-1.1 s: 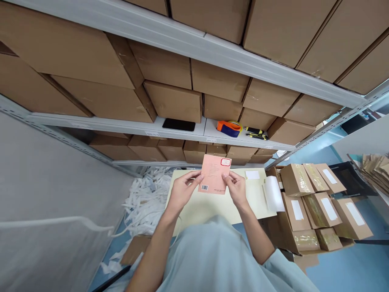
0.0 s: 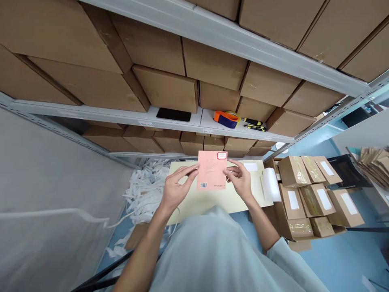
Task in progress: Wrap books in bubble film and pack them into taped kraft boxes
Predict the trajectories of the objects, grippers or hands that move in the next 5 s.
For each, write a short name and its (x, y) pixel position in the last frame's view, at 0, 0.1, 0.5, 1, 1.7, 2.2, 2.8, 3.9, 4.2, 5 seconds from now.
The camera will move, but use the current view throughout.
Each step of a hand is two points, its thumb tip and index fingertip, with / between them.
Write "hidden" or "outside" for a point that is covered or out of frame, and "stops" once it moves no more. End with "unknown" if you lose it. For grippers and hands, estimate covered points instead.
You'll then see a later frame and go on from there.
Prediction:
pink picture book: (212, 170) (212, 172) (211, 173) (211, 178) (198, 175) (180, 174) stops
left hand: (197, 172)/(199, 166) (195, 173)/(201, 171) (198, 174)/(199, 175) (202, 177)/(204, 177) (189, 190)/(188, 187) (172, 180)/(173, 177) (202, 193)/(202, 191) (254, 185)/(254, 186) (260, 186)/(257, 180) (248, 196)/(247, 188)
right hand: (224, 171)/(225, 162) (225, 170)/(223, 166) (222, 174)/(220, 177) (218, 178)/(222, 167) (202, 179)/(203, 178) (182, 176)/(184, 176) (216, 189)/(215, 189) (263, 186)/(262, 183) (264, 186)/(263, 183) (264, 188)/(265, 183)

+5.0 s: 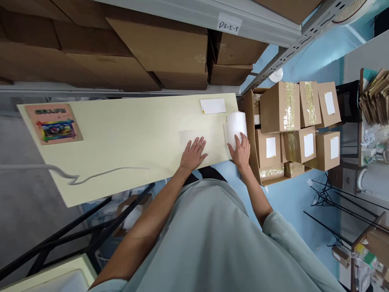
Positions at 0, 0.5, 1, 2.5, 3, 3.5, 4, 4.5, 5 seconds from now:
pink picture book: (55, 123) (55, 123) (55, 123) (55, 123) (41, 126) (59, 141) (118, 170) (113, 171) (135, 156)
left hand: (207, 154)/(207, 141) (173, 166)/(171, 151) (217, 149)/(213, 137) (55, 148)/(41, 142) (45, 134)/(43, 136) (55, 156)/(62, 154) (114, 178)/(118, 178) (109, 176)/(110, 179) (143, 167)/(151, 164)
right hand: (230, 143)/(234, 135) (229, 145)/(230, 138) (236, 143)/(236, 136) (90, 153)/(84, 144) (71, 149)/(61, 145) (74, 145)/(92, 136) (137, 170)/(139, 167) (123, 177)/(125, 172) (149, 166)/(151, 167)

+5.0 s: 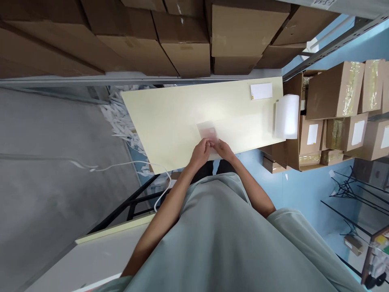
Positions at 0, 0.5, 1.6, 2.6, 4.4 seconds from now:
pink picture book: (208, 133) (213, 131) (232, 139) (221, 139) (226, 146)
bubble film sheet: (208, 131) (214, 130) (228, 140) (215, 141) (221, 147)
yellow and black utility knife: hidden hidden outside (232, 126) (253, 155)
left hand: (208, 143)/(212, 141) (218, 144)/(222, 136) (263, 24)/(267, 20) (221, 120)/(218, 126) (226, 121)/(227, 125)
right hand: (211, 143)/(211, 144) (222, 144)/(220, 141) outside (232, 130)/(232, 120) (253, 161)/(254, 150)

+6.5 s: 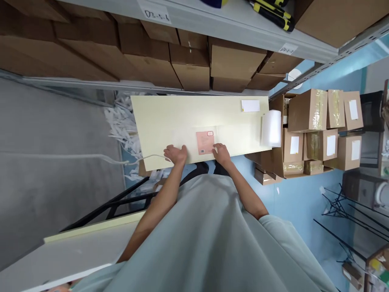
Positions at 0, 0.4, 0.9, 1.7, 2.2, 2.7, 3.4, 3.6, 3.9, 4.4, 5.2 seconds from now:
pink picture book: (205, 142) (206, 143) (208, 138) (208, 138) (204, 114) (199, 113) (154, 102) (129, 110) (132, 105) (146, 110) (149, 111)
bubble film sheet: (191, 142) (192, 144) (208, 136) (208, 138) (205, 114) (199, 113) (153, 98) (128, 107) (132, 102) (145, 109) (149, 111)
left hand: (183, 146)/(174, 144) (188, 142)/(184, 140) (214, 141)/(215, 142) (209, 137)/(203, 141) (195, 113)/(190, 111) (194, 124)/(196, 114) (147, 126)/(146, 112) (143, 128)/(133, 110) (140, 119)/(138, 109) (160, 123)/(157, 116) (239, 142)/(239, 135)
right hand: (214, 149)/(213, 146) (217, 150)/(216, 146) (220, 144)/(217, 141) (214, 146)/(214, 139) (215, 113)/(216, 120) (188, 116)/(188, 114) (136, 125)/(142, 116) (139, 117)/(142, 113) (137, 109)/(141, 109) (152, 114)/(150, 112) (267, 130)/(278, 122)

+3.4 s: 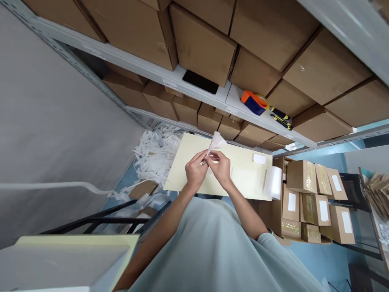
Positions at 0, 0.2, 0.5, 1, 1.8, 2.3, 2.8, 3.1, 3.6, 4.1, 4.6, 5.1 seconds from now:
pink picture book: (215, 146) (194, 146) (188, 141) (190, 145) stops
bubble film roll: (274, 182) (274, 182) (274, 182) (274, 182) (275, 179) (263, 177) (257, 174) (267, 178) (277, 183) (274, 187) stops
bubble film sheet: (216, 144) (194, 144) (189, 140) (190, 144) stops
left hand: (209, 158)/(210, 150) (200, 158)/(199, 147) (190, 151)/(191, 145) (194, 156)/(194, 150) (247, 185)/(248, 180) (244, 183)/(242, 177) (243, 184)/(241, 177) (259, 186)/(260, 181) (264, 184)/(266, 180) (167, 223)/(168, 218) outside unknown
right hand: (205, 156)/(207, 152) (198, 151)/(199, 149) (191, 145)/(192, 145) (195, 149)/(193, 147) (271, 181)/(280, 176) (264, 183)/(267, 178) (257, 186)/(256, 175) (266, 189)/(267, 179) (270, 183)/(273, 176) (189, 212)/(186, 194) outside outside

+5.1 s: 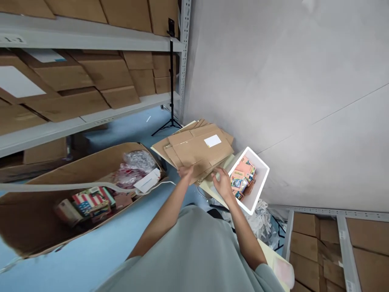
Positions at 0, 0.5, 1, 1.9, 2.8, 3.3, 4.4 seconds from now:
kraft cardboard box: (208, 142) (209, 132) (284, 187) outside outside outside outside
right hand: (213, 174)/(212, 168) (240, 168)/(238, 164) (316, 229)/(328, 237) outside outside outside outside

